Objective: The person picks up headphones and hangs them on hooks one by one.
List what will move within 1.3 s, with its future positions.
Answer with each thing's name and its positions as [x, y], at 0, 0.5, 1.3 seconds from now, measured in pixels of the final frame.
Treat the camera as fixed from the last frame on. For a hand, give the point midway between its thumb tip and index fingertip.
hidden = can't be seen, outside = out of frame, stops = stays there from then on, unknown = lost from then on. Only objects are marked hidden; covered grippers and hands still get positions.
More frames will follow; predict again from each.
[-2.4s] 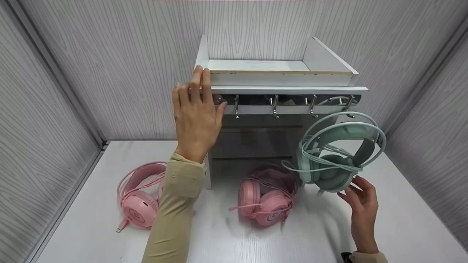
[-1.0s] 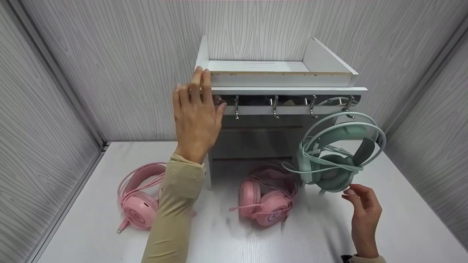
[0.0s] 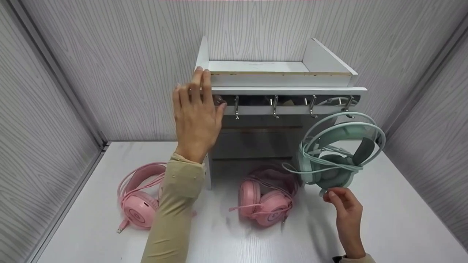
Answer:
right hand: [326, 187] [320, 187] [312, 188]

